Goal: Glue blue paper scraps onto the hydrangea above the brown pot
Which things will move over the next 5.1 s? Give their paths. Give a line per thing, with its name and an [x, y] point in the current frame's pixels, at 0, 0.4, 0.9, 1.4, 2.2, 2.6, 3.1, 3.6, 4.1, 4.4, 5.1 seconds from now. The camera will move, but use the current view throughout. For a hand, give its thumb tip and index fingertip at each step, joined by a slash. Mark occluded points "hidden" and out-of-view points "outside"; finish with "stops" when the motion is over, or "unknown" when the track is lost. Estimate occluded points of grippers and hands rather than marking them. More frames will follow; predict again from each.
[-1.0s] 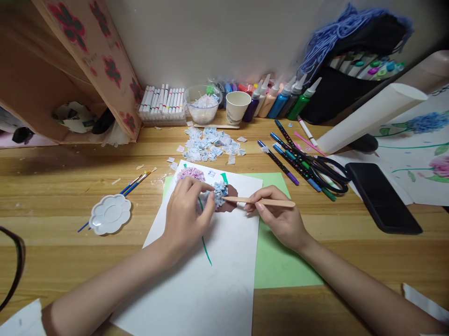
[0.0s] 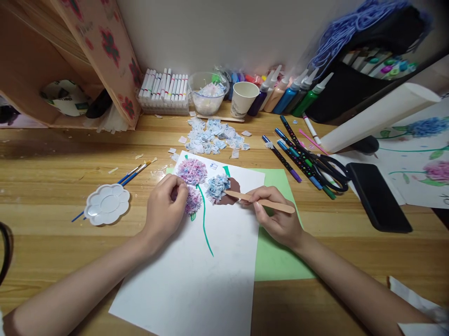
wooden craft stick: [260, 201] [258, 193] [263, 181] [276, 177] [303, 165] [306, 167] [314, 178] [311, 216] [297, 208] [286, 205] [317, 187]
white sheet with hydrangea and brown pot picture: [196, 247] [196, 247] [196, 247] [205, 256] [213, 255] stops
small blue paper scrap: hidden hidden hidden hidden hidden hidden [257, 172] [256, 208] [255, 198] hidden hidden
left hand: [184, 185]/[184, 196] [184, 186]/[184, 196] [171, 189]/[173, 192] [171, 247]/[158, 232] [207, 151]/[204, 154] [266, 144]/[260, 142] [259, 173]/[247, 174] [252, 205]/[248, 207] [248, 204]/[243, 204] [261, 257]/[248, 253] [263, 211]/[249, 216]
right hand: [253, 203]/[250, 201] [253, 195]/[250, 194] [259, 177]/[252, 186] [280, 171]/[269, 177] [313, 157]/[299, 165] [320, 155]/[304, 166] [329, 163]/[313, 176] [311, 210]/[299, 221] [290, 207]/[280, 216] [283, 203]/[277, 213] [326, 179]/[304, 187]

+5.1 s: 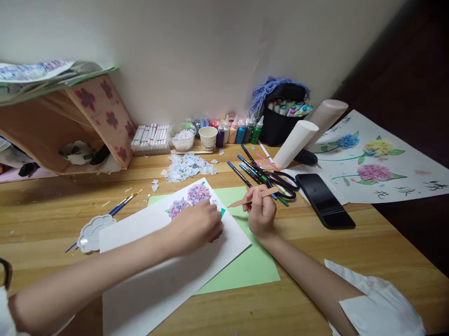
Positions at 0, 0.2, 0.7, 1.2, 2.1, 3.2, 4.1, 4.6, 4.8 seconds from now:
wooden craft stick: [253, 197] [258, 191] [256, 193] [249, 207] [235, 206] [235, 203] [235, 193] [241, 196] [238, 200]
white sheet with hydrangea and brown pot picture: [168, 256] [168, 256] [168, 256] [168, 256] [168, 256] [168, 256] [172, 260] [170, 230] [170, 230]
white flower-shaped paint palette: [94, 232] [94, 232] [94, 232] [94, 232] [94, 232] [94, 232] [94, 232] [101, 230] [102, 218]
small blue paper scrap: hidden hidden [215, 161] [224, 222] hidden hidden hidden hidden hidden
left hand: [220, 222]/[213, 228] [212, 162]/[209, 165] [215, 162]/[212, 164] [221, 221]/[217, 221] [224, 273]/[215, 278] [220, 277]/[213, 282] [102, 270]/[99, 257] [109, 231]/[101, 215] [108, 221]/[102, 211]
right hand: [256, 190]/[247, 199] [263, 182]/[253, 192] [260, 186]/[251, 195] [250, 197]/[243, 210] [233, 202]/[231, 213] [233, 198]/[230, 210] [233, 187]/[229, 191] [245, 191]/[241, 196] [240, 196]/[237, 199]

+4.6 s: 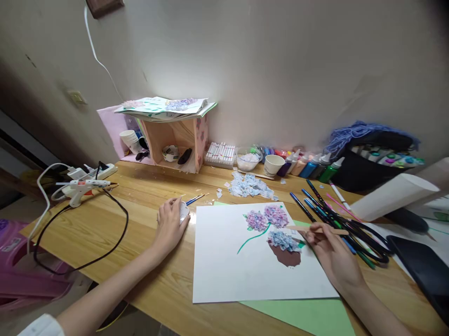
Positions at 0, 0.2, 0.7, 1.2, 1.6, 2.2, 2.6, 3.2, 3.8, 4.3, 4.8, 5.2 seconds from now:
wooden craft stick: [316, 230] [311, 232] [303, 228] [299, 227] [293, 231] [306, 227] [312, 244] [305, 240] [304, 242] [303, 236] [315, 245] [324, 236]
white flower-shaped paint palette: [182, 211] [179, 203] [191, 184] [192, 180] stops
blue paintbrushes: [190, 202] [190, 201] [176, 201] [161, 201] [169, 194] stops
small blue paper scrap: hidden hidden hidden hidden [219, 189] [235, 183] [278, 247] [277, 240] hidden hidden hidden hidden
left hand: [187, 214]/[184, 200] [184, 206]/[181, 198] [188, 186]/[195, 182] [196, 185]/[196, 182] [215, 185]/[214, 188] [236, 184]/[233, 187] [275, 244]/[274, 246] [272, 234]/[269, 235] [272, 229]/[269, 230] [264, 220]/[265, 226] [260, 215]/[262, 220] [249, 191]/[248, 190]
right hand: [323, 225]/[314, 230] [317, 229]/[307, 231] [307, 225]/[298, 228] [305, 223]/[295, 226] [301, 226]/[291, 232] [323, 222]/[312, 228] [320, 238]/[305, 247] [309, 238]/[295, 244] [305, 240]/[294, 248] [303, 233]/[293, 240] [314, 240]/[301, 248] [329, 230]/[314, 236]

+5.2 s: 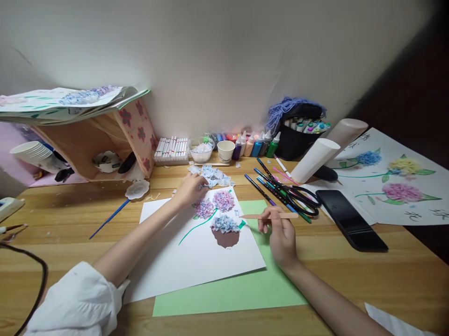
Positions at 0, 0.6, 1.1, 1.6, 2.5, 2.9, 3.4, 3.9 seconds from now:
wooden craft stick: [270, 216] [267, 219] [231, 230] [221, 228] [254, 213] stops
left hand: [205, 187]/[205, 186] [215, 221]/[212, 223] [211, 226]/[210, 229] [209, 226]/[208, 224] [198, 185]/[196, 187] [204, 181]/[204, 183] [207, 183]/[205, 187] [205, 180]/[204, 179]
right hand: [273, 210]/[263, 218] [272, 211]/[262, 222] [235, 228]/[228, 242] [226, 228]/[224, 241] [256, 204]/[252, 214] [259, 204]/[252, 214] stops

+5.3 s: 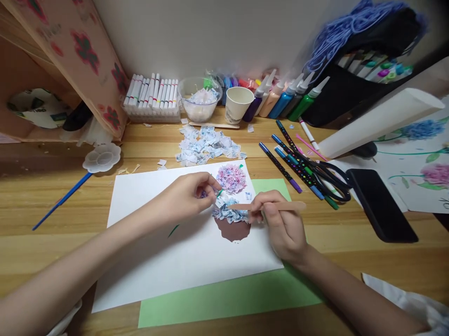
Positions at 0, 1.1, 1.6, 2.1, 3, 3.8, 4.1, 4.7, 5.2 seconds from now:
wooden craft stick: [268, 206] [278, 197] [277, 201] [272, 201] [250, 191] [273, 188] [275, 190] [282, 196] [267, 202]
small blue paper scrap: [220, 199] [230, 196] [232, 198] hidden hidden hidden hidden hidden hidden
left hand: [216, 197]/[221, 192] [218, 195]/[229, 195] [226, 195]/[235, 193] [221, 197]/[232, 200] [213, 192]/[210, 198] [196, 158]/[195, 163] [224, 204]/[220, 200] [222, 203]/[222, 204] [220, 189]/[219, 193]
right hand: [264, 202]/[251, 215] [281, 192]/[265, 202] [277, 196]/[262, 206] [271, 198]/[257, 207] [241, 189]/[236, 205] [278, 181]/[263, 193] [278, 183]/[261, 195] [286, 192]/[267, 200] [267, 199]/[251, 208]

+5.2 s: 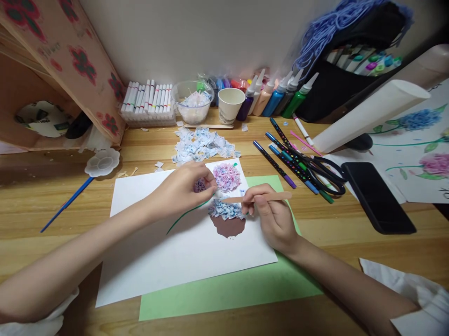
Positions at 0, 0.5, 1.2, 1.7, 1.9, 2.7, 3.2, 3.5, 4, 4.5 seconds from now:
wooden craft stick: [257, 198] [275, 201] [262, 217] [269, 216] [263, 217] [272, 214] [262, 218] [254, 211] [244, 195] [279, 204]
left hand: [213, 188]/[213, 192] [210, 205]/[211, 209] [216, 218]/[213, 225] [214, 207]/[211, 214] [212, 207]/[209, 215] [220, 213]/[216, 223] [218, 218]/[216, 223] [216, 228]/[209, 239] [213, 227]/[207, 239] [188, 170]/[188, 171]
right hand: [256, 195]/[242, 204] [278, 199]/[259, 207] [259, 217]/[245, 221] [263, 216]/[251, 221] [259, 218]/[247, 223] [272, 214]/[254, 218] [257, 218]/[242, 222] [250, 209]/[242, 224] [240, 189]/[235, 204] [290, 195]/[273, 205]

